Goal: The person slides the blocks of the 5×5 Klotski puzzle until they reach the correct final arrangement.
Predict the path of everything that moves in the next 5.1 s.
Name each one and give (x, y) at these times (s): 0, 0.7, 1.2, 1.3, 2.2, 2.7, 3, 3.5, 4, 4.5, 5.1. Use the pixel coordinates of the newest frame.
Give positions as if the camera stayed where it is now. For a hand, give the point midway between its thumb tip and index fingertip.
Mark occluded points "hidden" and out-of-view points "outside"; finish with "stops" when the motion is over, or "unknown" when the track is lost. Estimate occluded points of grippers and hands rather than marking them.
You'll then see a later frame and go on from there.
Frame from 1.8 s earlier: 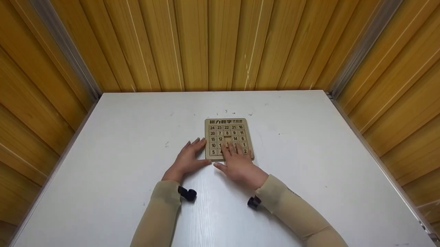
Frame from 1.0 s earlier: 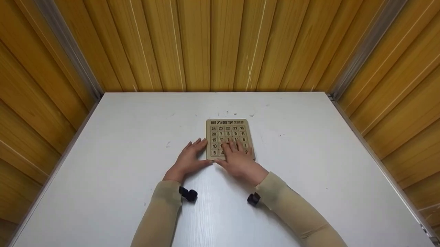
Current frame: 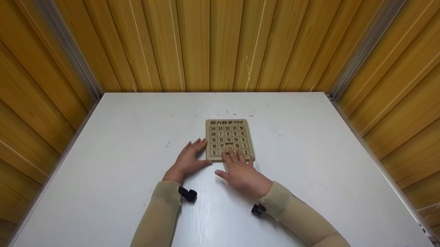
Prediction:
wooden tile number 5: (214, 153) (214, 153) (214, 153) (214, 153) (214, 153) (214, 153) (216, 153) (219, 153) (223, 152) hidden hidden

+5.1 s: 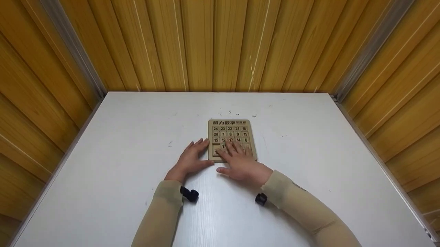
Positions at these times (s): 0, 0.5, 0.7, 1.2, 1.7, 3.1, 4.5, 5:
right hand: (220, 160) (220, 155) (219, 149) unknown

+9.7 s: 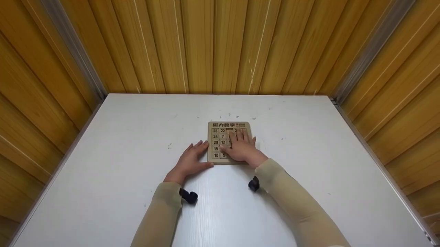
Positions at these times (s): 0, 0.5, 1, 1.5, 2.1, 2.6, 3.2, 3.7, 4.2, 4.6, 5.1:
right hand: (229, 140) (225, 141) (224, 141) (235, 138) (235, 139) (231, 139) (236, 142) (237, 142) (237, 141) (237, 141) (239, 147)

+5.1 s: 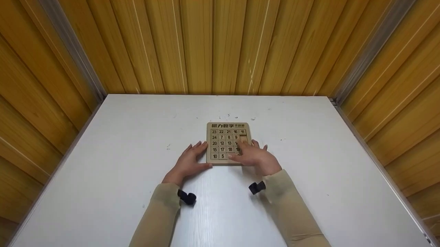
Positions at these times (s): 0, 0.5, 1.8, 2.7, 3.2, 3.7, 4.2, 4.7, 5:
right hand: (238, 149) (237, 149) (239, 155) (240, 158) unknown

